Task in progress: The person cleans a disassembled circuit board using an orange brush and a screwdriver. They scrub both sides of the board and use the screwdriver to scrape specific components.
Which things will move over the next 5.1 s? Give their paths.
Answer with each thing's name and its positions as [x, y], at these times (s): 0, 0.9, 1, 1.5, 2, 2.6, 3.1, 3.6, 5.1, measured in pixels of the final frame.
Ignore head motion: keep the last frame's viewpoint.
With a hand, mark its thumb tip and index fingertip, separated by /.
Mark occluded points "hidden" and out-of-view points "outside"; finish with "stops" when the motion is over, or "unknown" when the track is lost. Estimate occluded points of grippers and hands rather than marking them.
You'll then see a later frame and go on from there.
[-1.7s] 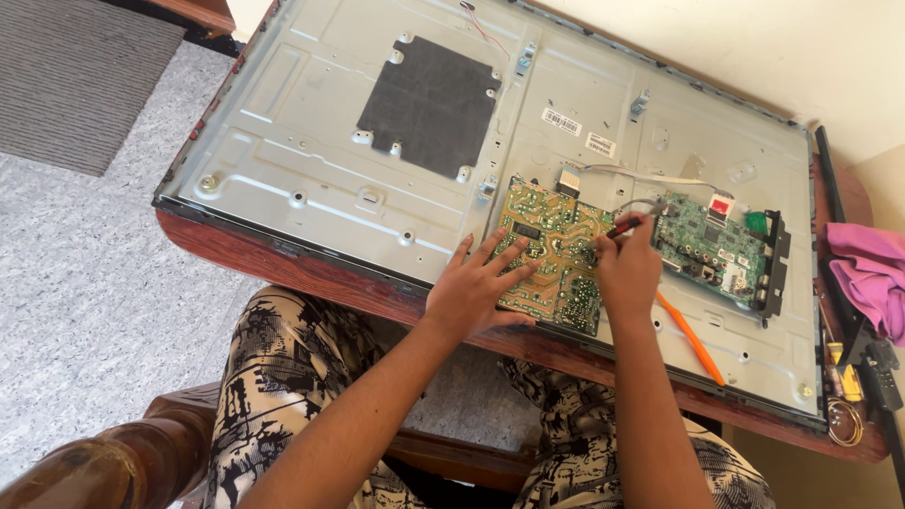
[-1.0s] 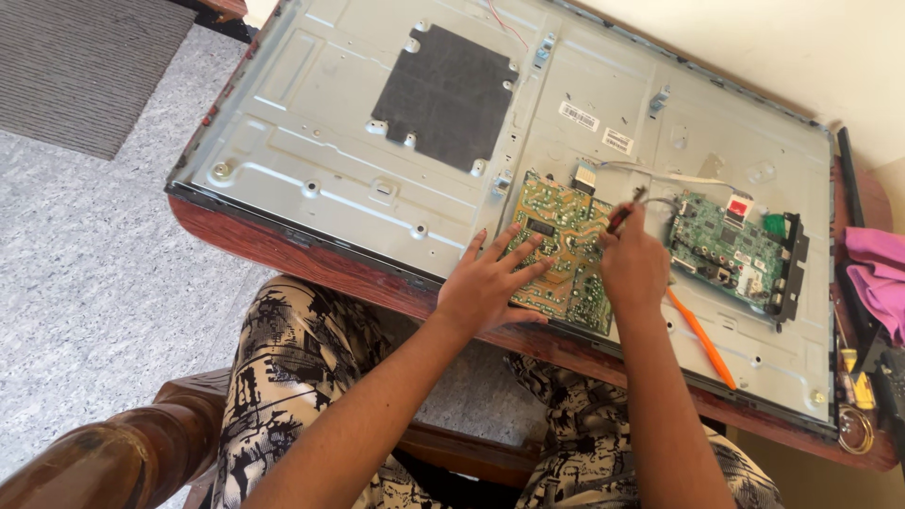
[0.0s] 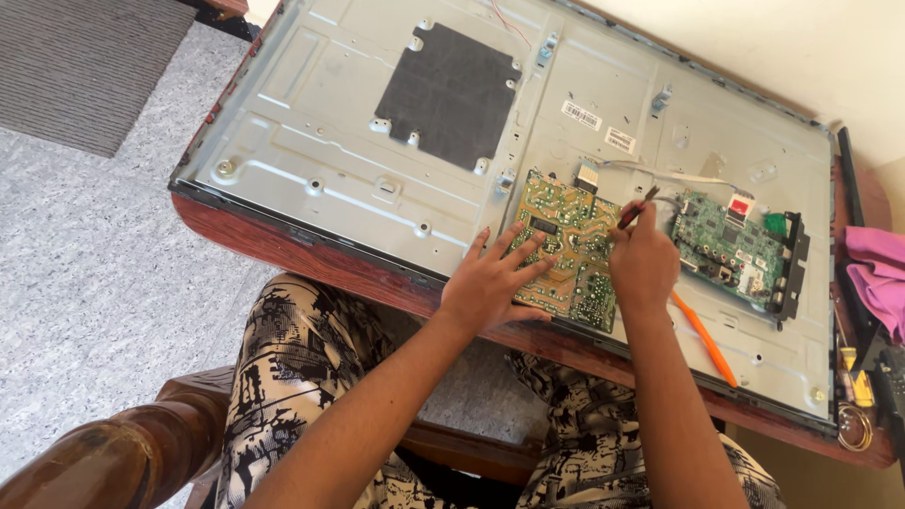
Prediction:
red and black screwdriver: [631, 213] [620, 216] [613, 213] [621, 228] [600, 205] [590, 190] [592, 190] [574, 182] [569, 185]
right hand: [612, 234]/[630, 217] [583, 223]/[607, 212] [579, 223]/[600, 214] [587, 237]/[600, 223] [577, 220]/[594, 203] [573, 212]/[589, 193] [575, 211]/[589, 194] [570, 206]/[581, 188] [570, 209]/[577, 195]

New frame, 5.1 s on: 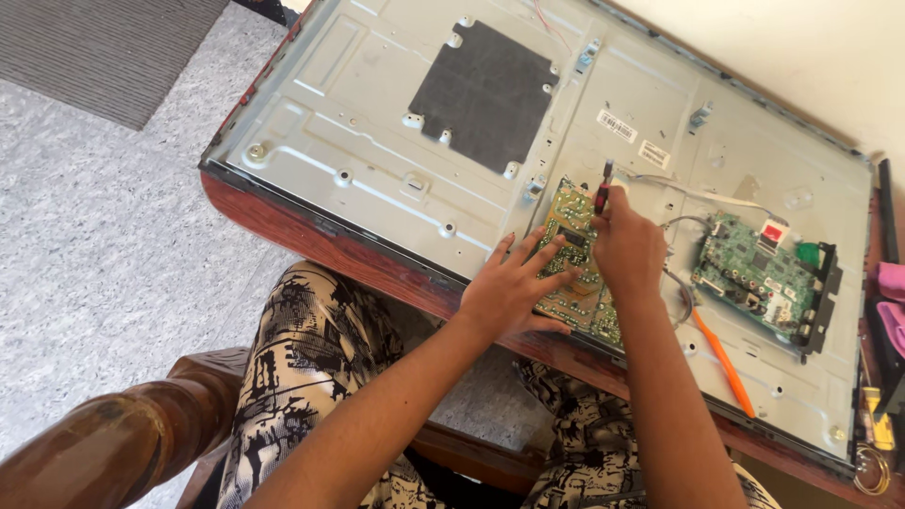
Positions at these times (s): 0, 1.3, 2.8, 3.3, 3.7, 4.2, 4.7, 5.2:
red and black screwdriver: [602, 195] [601, 200] [653, 207] [657, 202] [647, 191] [644, 179] [794, 341] hidden
orange brush: [717, 351] [717, 351] [717, 351] [717, 351] [717, 351] [717, 351] [717, 351] [708, 323]
right hand: [601, 219]/[610, 205] [596, 226]/[604, 205] [630, 220]/[649, 210] [628, 218]/[648, 209] [629, 207]/[643, 193] [625, 201]/[642, 181] [771, 344]/[774, 336] [714, 352]/[718, 338]

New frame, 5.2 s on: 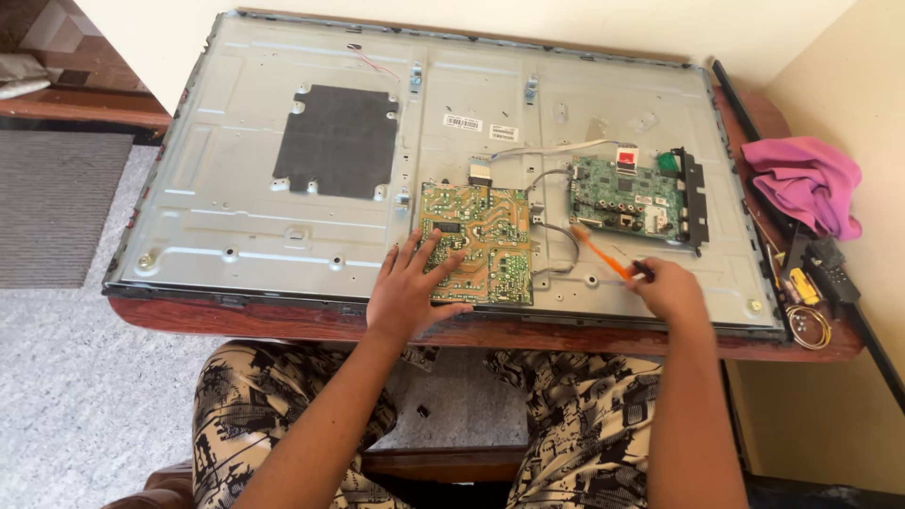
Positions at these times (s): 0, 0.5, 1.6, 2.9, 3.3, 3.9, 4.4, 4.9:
red and black screwdriver: hidden hidden hidden [576, 235] [553, 237] [545, 240] stops
orange brush: [611, 262] [499, 238] [544, 247] [603, 285] stops
right hand: [634, 287]/[636, 273] [510, 257]/[499, 237] [530, 251]/[522, 229] [561, 241]/[553, 252] [531, 248]/[537, 245] [526, 248]/[537, 243] [531, 247]/[542, 248] [528, 248]/[545, 246]

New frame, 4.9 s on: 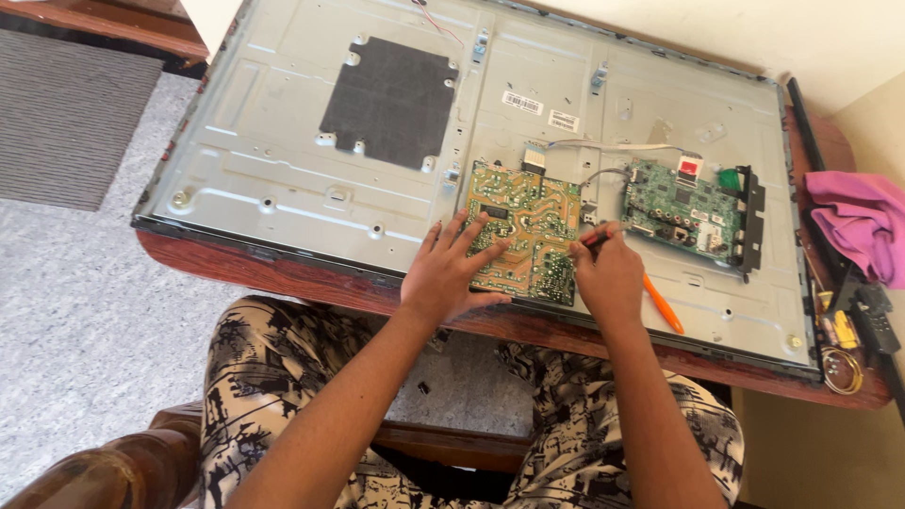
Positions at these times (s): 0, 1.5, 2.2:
red and black screwdriver: [593, 239] [597, 268] [591, 259]
right hand: [573, 243]/[591, 243] [594, 270]/[579, 265] [586, 256]/[580, 257]

